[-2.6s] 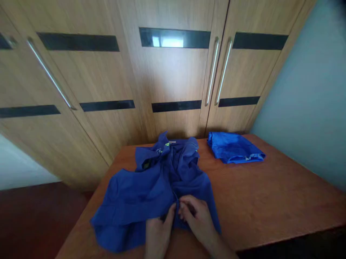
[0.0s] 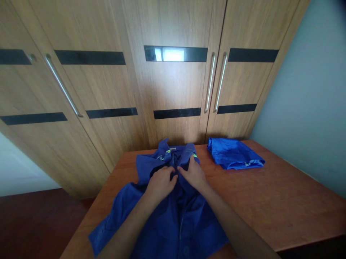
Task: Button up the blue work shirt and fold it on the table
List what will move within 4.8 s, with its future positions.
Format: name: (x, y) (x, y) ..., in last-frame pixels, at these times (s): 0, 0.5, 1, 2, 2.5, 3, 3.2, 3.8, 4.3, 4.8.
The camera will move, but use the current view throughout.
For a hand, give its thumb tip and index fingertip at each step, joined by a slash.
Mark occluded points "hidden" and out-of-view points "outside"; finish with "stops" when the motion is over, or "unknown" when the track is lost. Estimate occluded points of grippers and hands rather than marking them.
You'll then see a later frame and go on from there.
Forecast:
right hand: (182, 167)/(188, 157) (215, 163)/(211, 163) (200, 138)/(198, 133) (192, 182)/(186, 173) (202, 187)/(194, 187) (173, 211)/(173, 207) (178, 207)/(175, 206) (178, 203)/(177, 200) (183, 201)/(183, 203) (184, 203)/(181, 202)

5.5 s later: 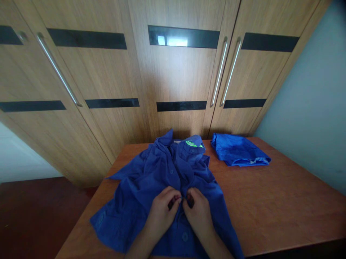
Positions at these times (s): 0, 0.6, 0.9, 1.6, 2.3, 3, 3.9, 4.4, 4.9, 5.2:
blue work shirt with reflective stripe: (171, 192) (171, 193) (171, 193) (171, 193) (172, 193) (172, 194) (173, 200) (171, 196) stops
left hand: (178, 199)/(182, 201) (178, 198)/(182, 198) (177, 198)/(182, 200) (183, 199)/(180, 199) (181, 200)/(178, 202) (182, 201)/(180, 204) (174, 172)/(178, 169) (170, 180)/(170, 178) (173, 171)/(174, 171) (174, 171)/(175, 172)
right hand: (188, 199)/(186, 202) (186, 197)/(184, 195) (187, 197)/(183, 196) (187, 202)/(178, 200) (188, 199)/(181, 197) (187, 195)/(185, 195) (189, 170)/(190, 170) (191, 178)/(193, 173) (190, 173)/(190, 171) (183, 166)/(185, 165)

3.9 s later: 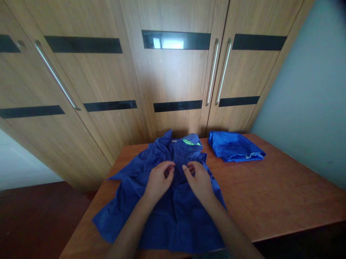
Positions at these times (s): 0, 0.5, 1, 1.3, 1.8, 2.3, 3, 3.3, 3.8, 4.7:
left hand: (172, 170)/(176, 167) (169, 178)/(169, 176) (172, 169)/(172, 169) (172, 169)/(173, 169) (173, 172)/(174, 171) (173, 172)/(176, 171) (174, 172)/(177, 171) (171, 173)/(175, 171) (176, 171)/(175, 173) (176, 172)/(174, 171)
right hand: (186, 166)/(187, 167) (189, 175)/(191, 170) (187, 170)/(188, 168) (181, 163)/(183, 162) (178, 170)/(177, 171) (180, 170)/(179, 167) (179, 167)/(177, 170) (179, 168)/(176, 170) (178, 174)/(176, 172) (178, 172)/(178, 173)

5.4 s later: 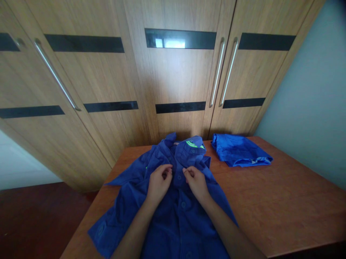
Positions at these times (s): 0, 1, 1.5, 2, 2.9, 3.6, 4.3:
left hand: (170, 172)/(174, 167) (168, 165)/(169, 164) (167, 166)/(167, 166) (178, 163)/(180, 163) (175, 162)/(177, 162) (178, 161)/(178, 164) (180, 168)/(182, 165)
right hand: (184, 168)/(185, 176) (182, 161)/(182, 163) (184, 160)/(184, 161) (182, 163)/(182, 164) (181, 162)/(178, 161) (180, 164)/(178, 165) (184, 159)/(185, 165)

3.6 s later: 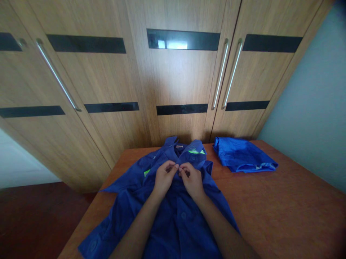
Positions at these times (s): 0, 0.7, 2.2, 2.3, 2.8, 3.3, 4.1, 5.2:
left hand: (179, 165)/(179, 169) (180, 173)/(183, 170) (182, 161)/(184, 162) (181, 159)/(182, 160) (185, 164)/(187, 163) (178, 165)/(181, 164) (181, 165)/(185, 164) (185, 165)/(186, 164)
right hand: (181, 169)/(179, 170) (185, 163)/(186, 170) (199, 157)/(200, 159) (197, 158)/(197, 161) (192, 164)/(193, 168) (188, 168)/(188, 171) (189, 165)/(192, 170) (188, 168)/(185, 167)

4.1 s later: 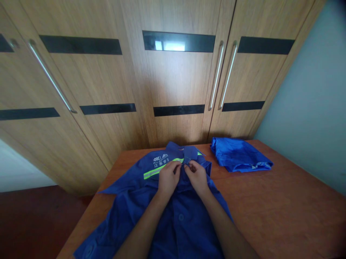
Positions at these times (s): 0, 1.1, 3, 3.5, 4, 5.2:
blue work shirt with reflective stripe: (172, 204) (173, 204) (175, 207) (177, 207) (179, 207) (180, 208)
left hand: (179, 166)/(183, 165) (182, 166)/(184, 165) (182, 181)/(189, 181) (174, 158)/(175, 153) (170, 159)/(171, 156) (183, 152)/(184, 153)
right hand: (186, 166)/(189, 171) (185, 169)/(182, 169) (204, 153)/(200, 158) (197, 145)/(194, 144) (202, 147)/(200, 146) (208, 159)/(207, 158)

